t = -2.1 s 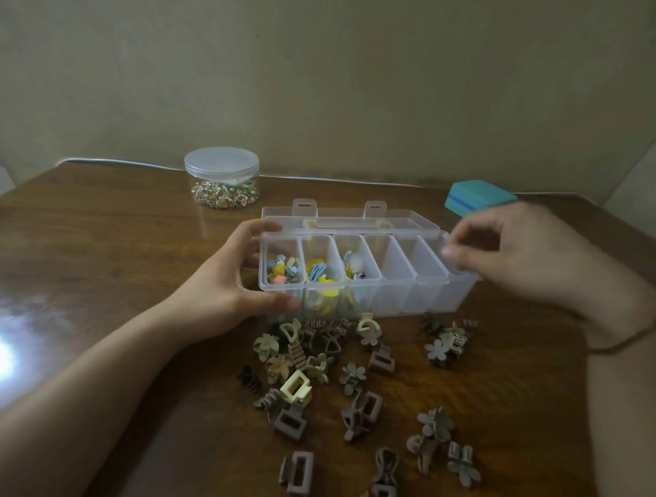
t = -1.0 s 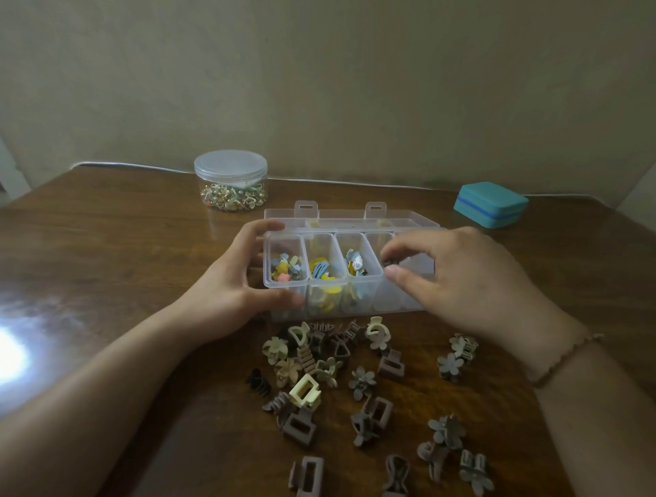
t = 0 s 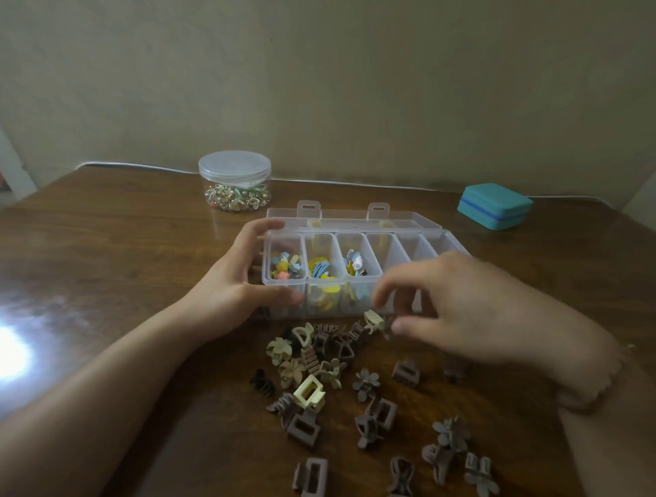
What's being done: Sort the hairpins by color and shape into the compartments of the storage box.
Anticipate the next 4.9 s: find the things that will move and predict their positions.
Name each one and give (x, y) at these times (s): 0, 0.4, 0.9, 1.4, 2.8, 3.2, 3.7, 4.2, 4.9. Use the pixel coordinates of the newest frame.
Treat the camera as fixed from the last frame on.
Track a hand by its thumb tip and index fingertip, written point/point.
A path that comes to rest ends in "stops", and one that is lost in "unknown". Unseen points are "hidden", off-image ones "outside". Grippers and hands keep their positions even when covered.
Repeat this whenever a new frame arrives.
small taupe flower clip: (391, 324) (391, 270) hidden hidden hidden hidden hidden hidden hidden
small cream claw clip: (373, 322) (373, 322) (378, 323) (382, 269) hidden hidden hidden hidden hidden
dark triangular claw clip: (344, 349) (344, 349) (344, 349) (344, 349) (344, 348) (396, 253) hidden hidden hidden
dark brown flower clip: (343, 337) (343, 337) (343, 337) (343, 337) (343, 337) (343, 337) (343, 337) (400, 242) (395, 269)
right hand: (383, 324)/(366, 307) (395, 254)/(388, 249) (364, 322)/(348, 308) (396, 259)/(379, 251) (336, 352)/(305, 338) (402, 258)/(389, 244) (328, 315)/(332, 292) (397, 242)/(396, 231) (392, 387)/(379, 361)

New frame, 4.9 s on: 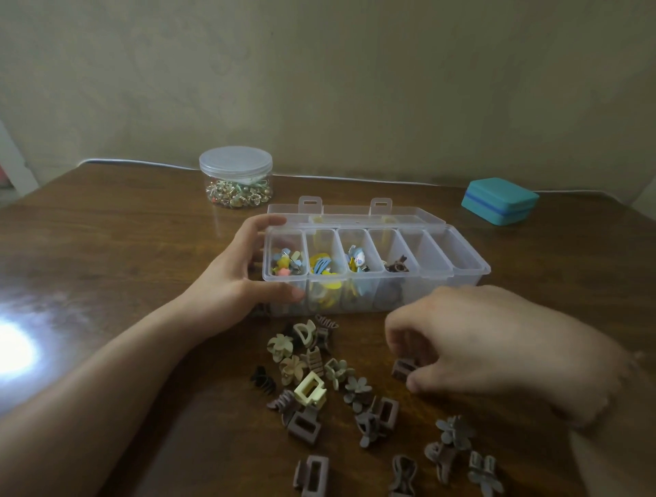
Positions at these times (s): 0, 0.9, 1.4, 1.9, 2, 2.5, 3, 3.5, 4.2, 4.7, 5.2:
small brown square clip: (406, 369) (392, 251) hidden hidden hidden hidden hidden hidden hidden hidden hidden
olive beige claw clip: (337, 372) (337, 372) (337, 372) (420, 218) (424, 230) hidden hidden hidden hidden hidden hidden
dark grey claw clip: (323, 337) (323, 337) (323, 337) (323, 337) (323, 337) (323, 337) (370, 251) hidden hidden hidden hidden
pinkish brown spiral clip: (327, 322) (327, 322) (327, 322) (327, 322) (327, 322) (327, 322) (327, 322) (327, 322) (428, 239) hidden hidden
brown spiral clip: (489, 328) (489, 328) (489, 328) (489, 328) (489, 328) (489, 328) (489, 328) (489, 328) (489, 328) (485, 327) (474, 233)
right hand: (394, 385)/(381, 358) (399, 229)/(386, 248) (312, 386)/(301, 340) (410, 225)/(417, 205) (411, 234)/(419, 219) (317, 343)/(300, 310) (372, 258)/(367, 243) (406, 234)/(394, 232) (429, 235)/(420, 231) (485, 331)/(469, 312) (467, 239)/(471, 230)

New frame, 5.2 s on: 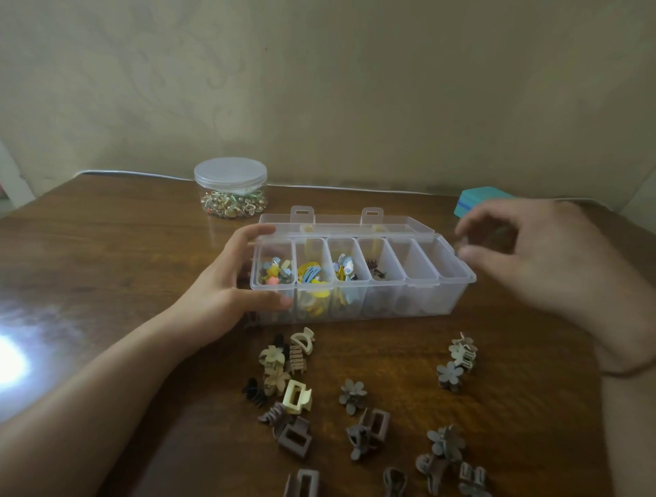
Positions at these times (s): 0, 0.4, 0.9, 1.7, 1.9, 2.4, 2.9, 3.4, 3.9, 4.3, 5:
beige claw clip: (467, 349) (467, 349) (469, 367) hidden hidden hidden hidden hidden hidden hidden hidden
small beige flower clip: (457, 353) (457, 353) (457, 353) (457, 353) (431, 322) hidden hidden hidden hidden hidden hidden
light grey flower clip: (449, 375) (449, 375) (449, 375) (449, 375) (449, 375) (449, 375) (418, 282) hidden hidden hidden hidden
grey flower clip: (353, 394) (353, 394) (353, 394) (353, 394) (353, 394) (353, 394) (353, 394) (353, 394) (392, 252) hidden hidden
pale yellow square clip: (297, 396) (297, 396) (297, 396) (297, 396) (297, 396) (297, 396) (297, 396) (297, 396) (297, 396) (297, 396) (406, 225)
right hand: (456, 249)/(459, 241) (441, 244)/(448, 249) (449, 353)/(433, 330) (421, 332)/(428, 323) (417, 334)/(422, 326) (412, 251)/(426, 258) (399, 300)/(407, 293) (360, 289)/(367, 285) (378, 263)/(384, 248) (351, 310)/(340, 284) (406, 236)/(413, 230)

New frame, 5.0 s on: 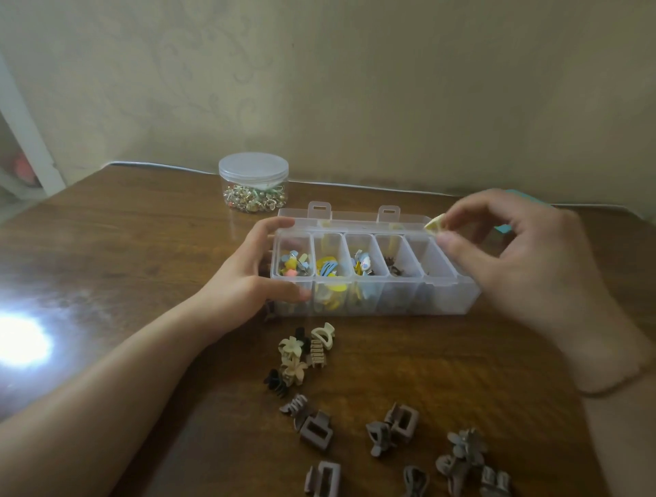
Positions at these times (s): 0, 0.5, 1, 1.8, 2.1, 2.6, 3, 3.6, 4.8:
pale yellow square clip: (435, 223) (425, 265) stops
grey square clip: (317, 430) (317, 430) (362, 319) hidden hidden hidden hidden hidden hidden
mauve spiral clip: (294, 407) (294, 407) (294, 407) (302, 421) (379, 274) hidden hidden hidden hidden
brown rectangular clip: (403, 420) (403, 420) (403, 420) (403, 420) (403, 420) (403, 420) (403, 414) (418, 250) hidden
grey-brown claw clip: (380, 437) (380, 437) (380, 437) (380, 437) (380, 437) (380, 437) (380, 437) (380, 437) (428, 268)
right hand: (435, 235)/(441, 229) (317, 398)/(294, 375) (370, 308)/(345, 302) (304, 435)/(275, 418) (380, 282)/(370, 273) (404, 251)/(404, 252) (400, 419)/(371, 402) (451, 225)/(443, 210) (445, 253)/(413, 251)

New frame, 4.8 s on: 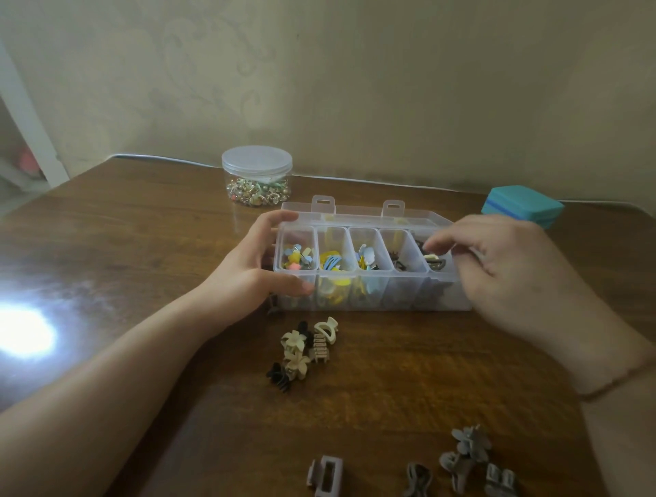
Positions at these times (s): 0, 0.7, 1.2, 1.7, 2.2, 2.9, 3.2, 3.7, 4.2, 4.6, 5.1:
tan ribbed clip: (320, 346) (394, 256) (432, 249) stops
tan flower clip: (296, 364) (296, 364) (296, 364) (332, 344) hidden hidden hidden hidden hidden hidden hidden
cream half-moon clip: (327, 329) (327, 329) (327, 329) (327, 329) (327, 329) (410, 247) (409, 267) stops
large grey flower clip: (472, 442) (472, 442) (472, 442) (472, 442) (472, 442) (472, 442) (472, 442) (468, 417) hidden hidden hidden
black flower clip: (304, 331) (304, 331) (304, 331) (304, 331) (304, 331) (304, 331) (304, 331) (304, 331) (304, 331) (304, 331) (380, 348)
right hand: (452, 248)/(419, 245) (393, 271)/(390, 241) (392, 265)/(383, 251) (340, 354)/(323, 337) (414, 235)/(414, 229) (407, 256)/(405, 241) (439, 255)/(437, 244) (464, 408)/(447, 412) (484, 254)/(471, 244) (348, 383)/(309, 337) (352, 356)/(346, 345)

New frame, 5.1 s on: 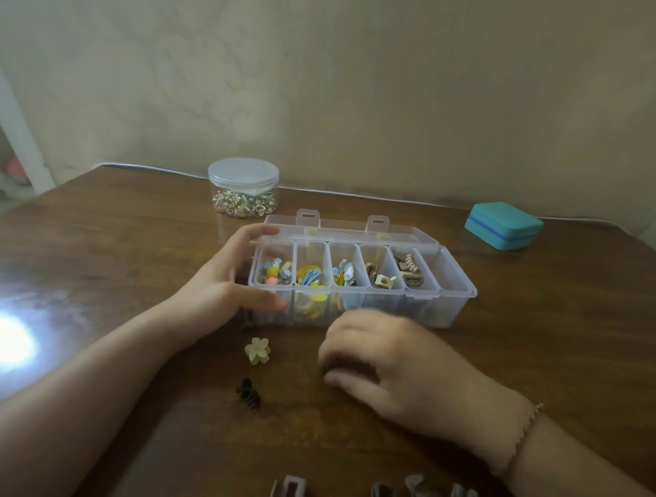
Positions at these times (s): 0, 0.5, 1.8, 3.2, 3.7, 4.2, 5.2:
clear compartment storage box: (357, 280) (355, 282) (355, 281) (356, 281) (350, 293) (355, 285) (357, 285)
taupe flower claw clip: (463, 492) (463, 492) hidden (504, 439) hidden hidden hidden
left hand: (283, 307)/(286, 229) (281, 306)/(284, 229) (279, 309)/(282, 232) (297, 293)/(274, 211) (289, 340)/(264, 230) (294, 316)/(272, 223) (299, 321)/(273, 226)
right hand: (322, 372)/(317, 361) (428, 264)/(426, 262) (278, 406)/(248, 371) (485, 447)/(461, 425) (446, 282)/(444, 259) (294, 465)/(301, 468) (333, 496)/(321, 462)

